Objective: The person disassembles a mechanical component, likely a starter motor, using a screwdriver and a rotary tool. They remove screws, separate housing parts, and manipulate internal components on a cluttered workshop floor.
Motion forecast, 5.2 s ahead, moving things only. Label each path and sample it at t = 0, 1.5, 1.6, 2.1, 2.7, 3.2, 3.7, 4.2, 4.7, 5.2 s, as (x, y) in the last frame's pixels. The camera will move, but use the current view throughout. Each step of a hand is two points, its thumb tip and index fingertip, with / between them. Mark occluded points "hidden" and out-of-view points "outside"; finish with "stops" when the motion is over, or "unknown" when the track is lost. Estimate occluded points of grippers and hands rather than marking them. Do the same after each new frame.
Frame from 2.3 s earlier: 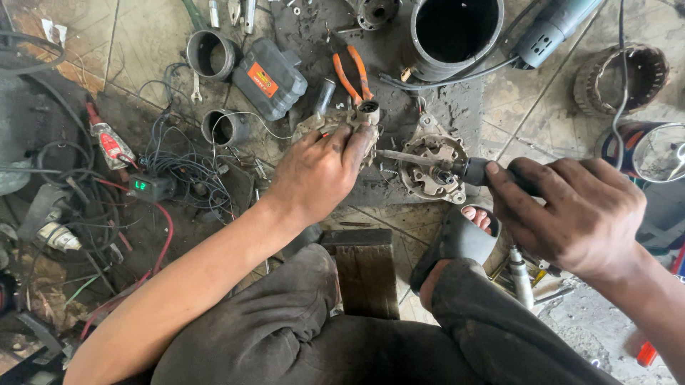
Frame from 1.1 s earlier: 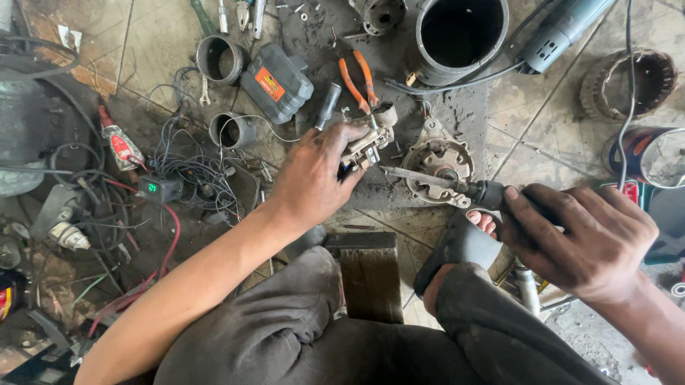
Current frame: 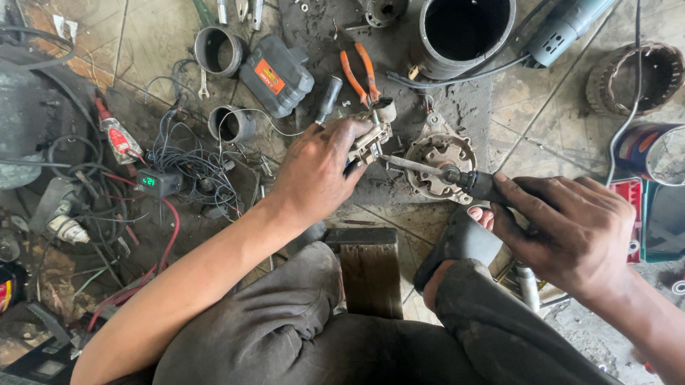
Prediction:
metal alternator rectifier and brush holder assembly: (364, 139) (357, 139) (357, 139) (359, 138) (363, 143) (365, 142) (356, 131) stops
left hand: (366, 163)/(364, 130) (359, 155)/(368, 133) (359, 155)/(368, 135) (364, 163)/(372, 133) (365, 157)/(376, 140) (367, 171)/(371, 136) (365, 156)/(370, 129) (365, 157)/(373, 122) (361, 152)/(377, 123) (365, 147)/(379, 115)
right hand: (489, 213)/(498, 177) (503, 216)/(494, 194) (498, 221)/(493, 195) (495, 216)/(496, 188) (504, 228)/(505, 192) (500, 227)/(500, 190) (498, 223)/(505, 187) (506, 204)/(510, 182) (493, 217)/(497, 180) (500, 209)/(502, 179)

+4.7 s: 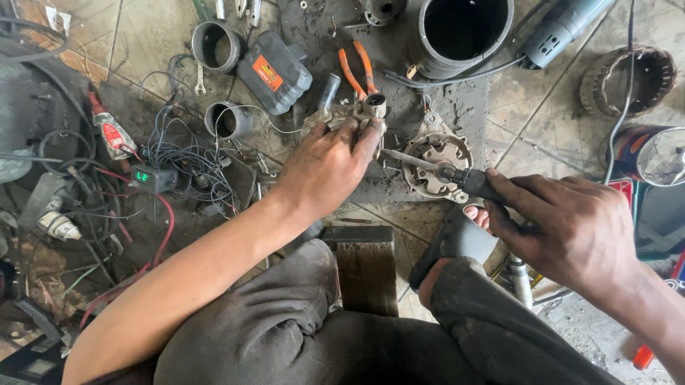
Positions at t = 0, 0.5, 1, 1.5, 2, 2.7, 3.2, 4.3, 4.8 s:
black-handled soldering iron: (469, 180) (470, 174) (482, 174) (479, 175) (475, 181) (475, 180) (473, 183) (475, 183) (497, 192)
metal alternator rectifier and brush holder assembly: (352, 124) (352, 123) (366, 139) (362, 134) (364, 141) (359, 134) (364, 133) (369, 129) (375, 140)
left hand: (359, 148)/(375, 119) (363, 143)/(377, 112) (373, 165)/(378, 123) (371, 158)/(387, 126) (371, 164)/(379, 130) (367, 153)/(384, 125) (368, 156)/(381, 115) (362, 139)/(383, 120) (382, 163)/(364, 131)
right hand: (490, 213)/(493, 177) (496, 205)/(498, 176) (507, 204)/(510, 176) (508, 197)/(509, 170) (498, 215)/(499, 185) (499, 216)/(500, 183) (494, 209)/(499, 182) (505, 209)/(508, 180) (519, 215)/(529, 186)

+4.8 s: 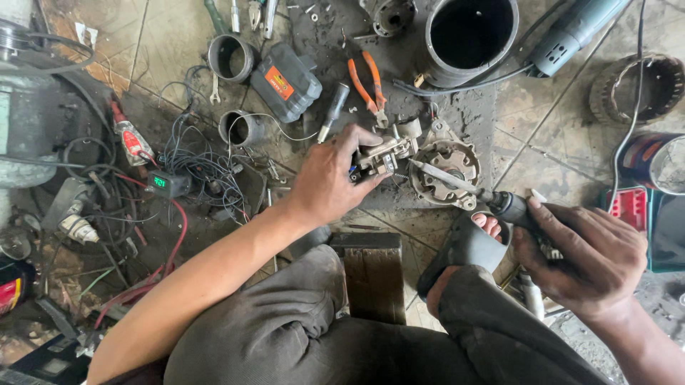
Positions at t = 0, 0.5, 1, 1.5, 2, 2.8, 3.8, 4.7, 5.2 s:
black-handled soldering iron: (501, 203) (479, 204) (471, 205) (471, 204) (471, 202) (469, 203) (478, 198) (470, 211) (470, 211)
metal alternator rectifier and brush holder assembly: (382, 152) (380, 146) (377, 142) (375, 140) (378, 141) (375, 144) (361, 148) (361, 158) (359, 155)
left hand: (388, 173)/(372, 142) (387, 171)/(368, 138) (385, 169)/(368, 133) (386, 167)/(367, 132) (386, 168)/(367, 132) (386, 171)/(368, 137) (376, 170)/(382, 152) (372, 183)/(382, 163) (372, 178)/(378, 158)
right hand: (523, 227)/(532, 198) (498, 232)/(508, 205) (482, 224)/(486, 208) (481, 222)/(489, 201) (481, 222)/(487, 209) (480, 225)/(479, 217) (508, 227)/(494, 205) (487, 239)/(484, 211) (489, 237)/(491, 209)

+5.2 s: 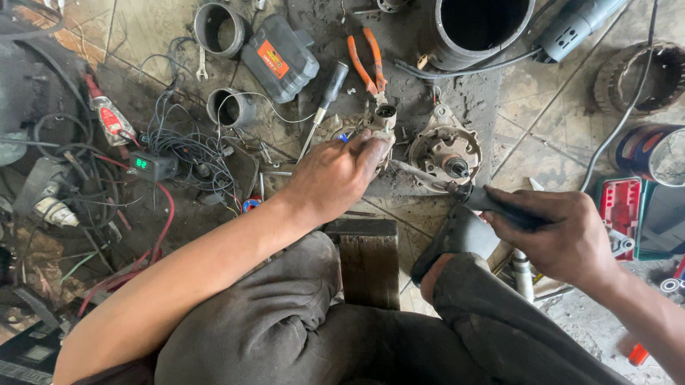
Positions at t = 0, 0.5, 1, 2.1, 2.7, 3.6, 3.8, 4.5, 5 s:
black-handled soldering iron: (472, 196) (472, 193) (473, 193) (479, 181) (577, 144) (554, 153) (552, 154) hidden hidden
metal alternator rectifier and brush holder assembly: (359, 136) (357, 134) (357, 136) (368, 135) (350, 140) (395, 181) (392, 182) (305, 163) (339, 178)
left hand: (373, 160)/(379, 140) (372, 158)/(379, 139) (372, 160)/(379, 137) (373, 145)/(376, 128) (355, 169)/(336, 134) (386, 222)/(385, 176) (388, 223)/(386, 175) (307, 166)/(298, 151) (338, 168)/(336, 164)
right hand: (491, 223)/(494, 194) (493, 221)/(496, 190) (491, 220)/(493, 191) (501, 209)/(502, 177) (582, 170)/(595, 157) (553, 178)/(567, 170) (554, 185)/(572, 172) (495, 133)/(501, 104) (387, 128)/(387, 108)

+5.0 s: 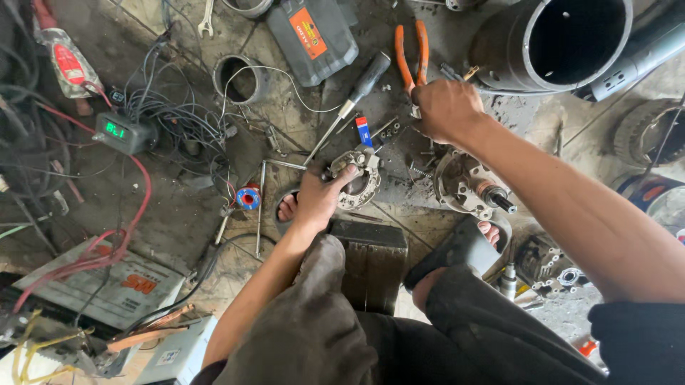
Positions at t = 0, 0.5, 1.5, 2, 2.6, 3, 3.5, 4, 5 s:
metal alternator rectifier and brush holder assembly: (354, 178) (349, 165) (379, 249) stops
small carbon brush with spring and wire: hidden (432, 114) (385, 255) (445, 312) outside (474, 365) (520, 380) outside (525, 348)
left hand: (356, 166)/(351, 158) (356, 167)/(331, 146) (368, 267)/(369, 247) (401, 335)/(396, 321) outside (439, 382)/outside (473, 380)/outside outside (475, 358)/(491, 351)
right hand: (418, 126)/(423, 101) (423, 130)/(424, 111) (391, 270)/(400, 224) (457, 325)/(479, 280) outside/(522, 372) outside/(527, 324) outside outside (563, 372)/(587, 355)

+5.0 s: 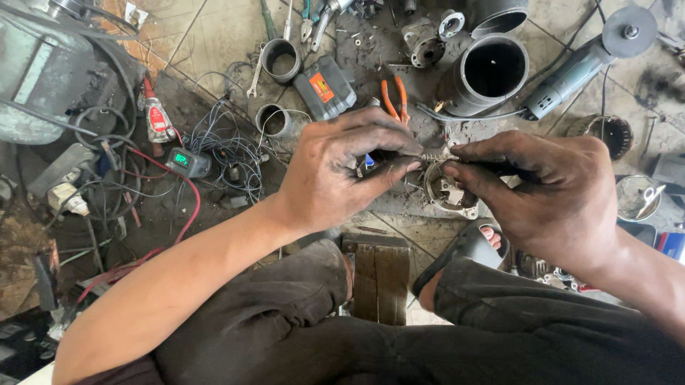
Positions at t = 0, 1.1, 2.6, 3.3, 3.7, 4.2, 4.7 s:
small carbon brush with spring and wire: (433, 157) (410, 159) (421, 173) stops
left hand: (412, 166)/(414, 149) (402, 174)/(402, 157) (410, 202)/(403, 182) (403, 186)/(398, 176) (412, 198)/(411, 179) (409, 183)/(403, 174) (407, 182)/(405, 171)
right hand: (458, 174)/(465, 163) (424, 178)/(420, 155) (434, 177)/(425, 181) (437, 186)/(437, 173) (431, 186)/(425, 188) (431, 184)/(431, 168) (434, 183)/(436, 163)

